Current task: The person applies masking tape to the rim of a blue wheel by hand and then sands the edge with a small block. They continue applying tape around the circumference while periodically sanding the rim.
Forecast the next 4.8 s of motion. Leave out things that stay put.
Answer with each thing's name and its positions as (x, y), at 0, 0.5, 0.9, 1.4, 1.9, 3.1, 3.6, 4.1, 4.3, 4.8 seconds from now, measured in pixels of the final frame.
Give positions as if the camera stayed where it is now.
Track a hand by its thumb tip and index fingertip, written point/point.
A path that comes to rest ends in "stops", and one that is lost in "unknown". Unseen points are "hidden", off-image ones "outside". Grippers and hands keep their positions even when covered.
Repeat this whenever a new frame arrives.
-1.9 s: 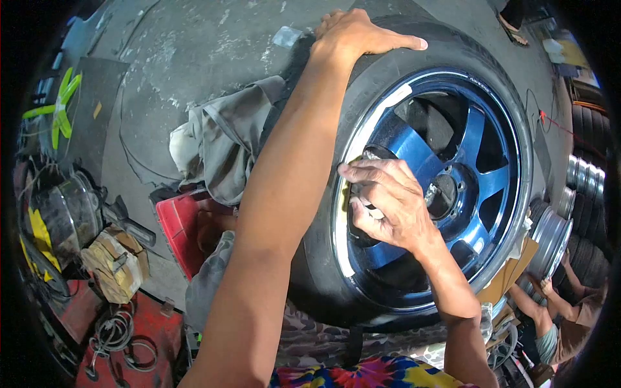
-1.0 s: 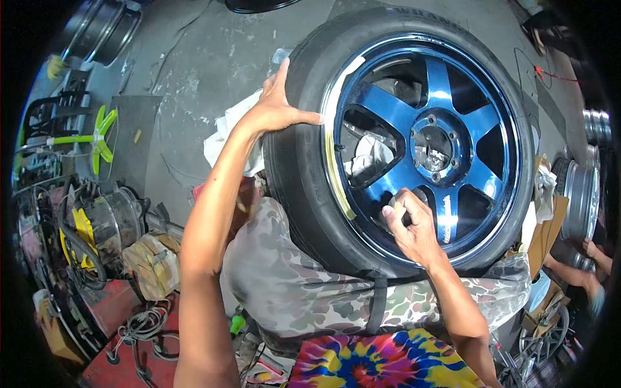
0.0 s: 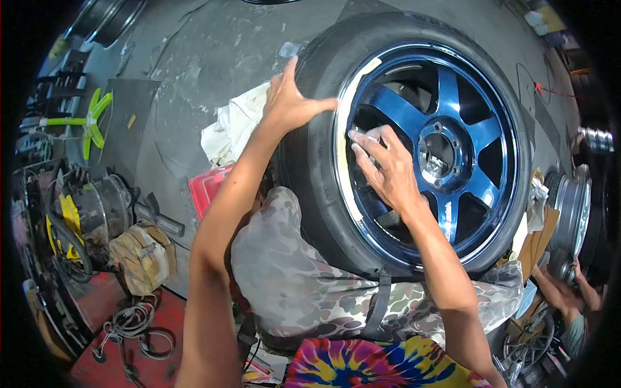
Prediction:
small sanding block: (363, 137) (349, 115) (346, 117) (350, 101) (352, 99) (349, 107) (351, 113) (361, 117) (363, 116) (351, 98)
left hand: (337, 103)/(289, 56) (341, 77)/(291, 53) unknown
right hand: (358, 150)/(354, 133) (348, 126)/(339, 109) (345, 132)/(338, 113) (351, 120)/(342, 101) (353, 113)/(344, 94) (343, 111)/(343, 109) (345, 120)/(347, 111) (355, 122)/(357, 111) (358, 121)/(359, 108) (346, 111)/(345, 95)

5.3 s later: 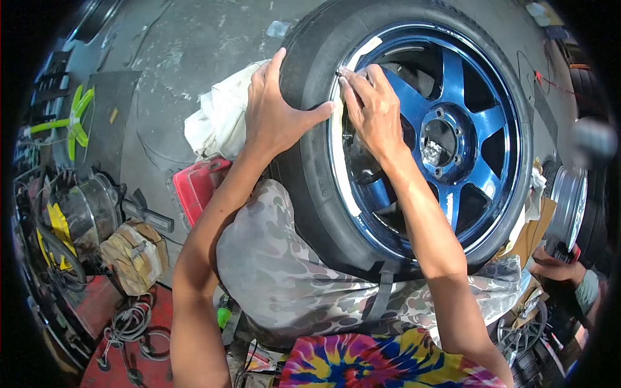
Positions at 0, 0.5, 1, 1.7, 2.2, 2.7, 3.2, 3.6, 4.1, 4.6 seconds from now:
small sanding block: (349, 76) (348, 73) (349, 71) (345, 82) (343, 77) (342, 85) (344, 70) (349, 67) (348, 72) (369, 132)
right hand: (343, 90)/(342, 73) (344, 88)/(344, 72) (348, 92)/(343, 75) (347, 92)/(343, 74) (351, 86)/(345, 71) (341, 94)/(338, 79) (350, 85)/(344, 70) (348, 85)/(344, 70) (346, 86)/(344, 70) (369, 138)/(370, 126)

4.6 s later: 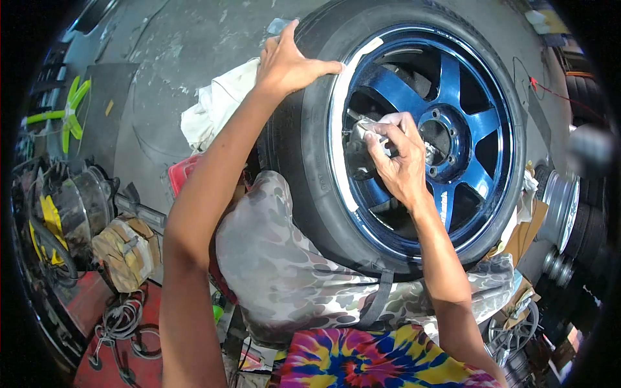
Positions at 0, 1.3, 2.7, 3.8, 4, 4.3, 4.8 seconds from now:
small sanding block: (370, 129) (361, 110) (354, 96) (354, 92) (354, 85) (353, 82) (351, 101)
left hand: (339, 69)/(289, 20) (333, 55)/(286, 30) (333, 56)/(286, 29) unknown
right hand: (369, 134)/(371, 123) (347, 106)/(353, 99) (338, 90)/(358, 96) (339, 86)/(355, 90) (339, 82)/(358, 82) (339, 81)/(359, 80) (338, 90)/(351, 97)

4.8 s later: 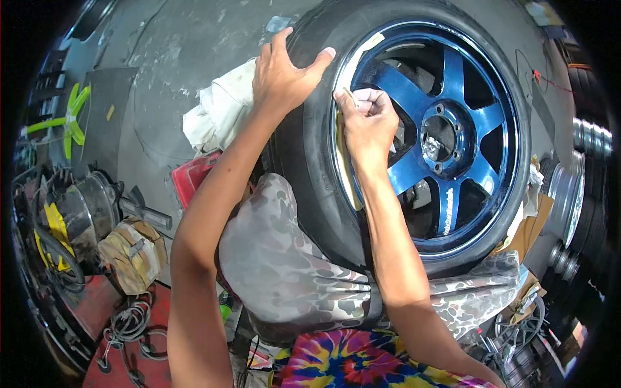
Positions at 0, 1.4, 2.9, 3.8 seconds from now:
small sanding block: (352, 99) (363, 94) (358, 71) (355, 157)
right hand: (339, 88)/(352, 95) (354, 80)/(361, 90) (344, 67)/(355, 74) (335, 146)/(348, 158)

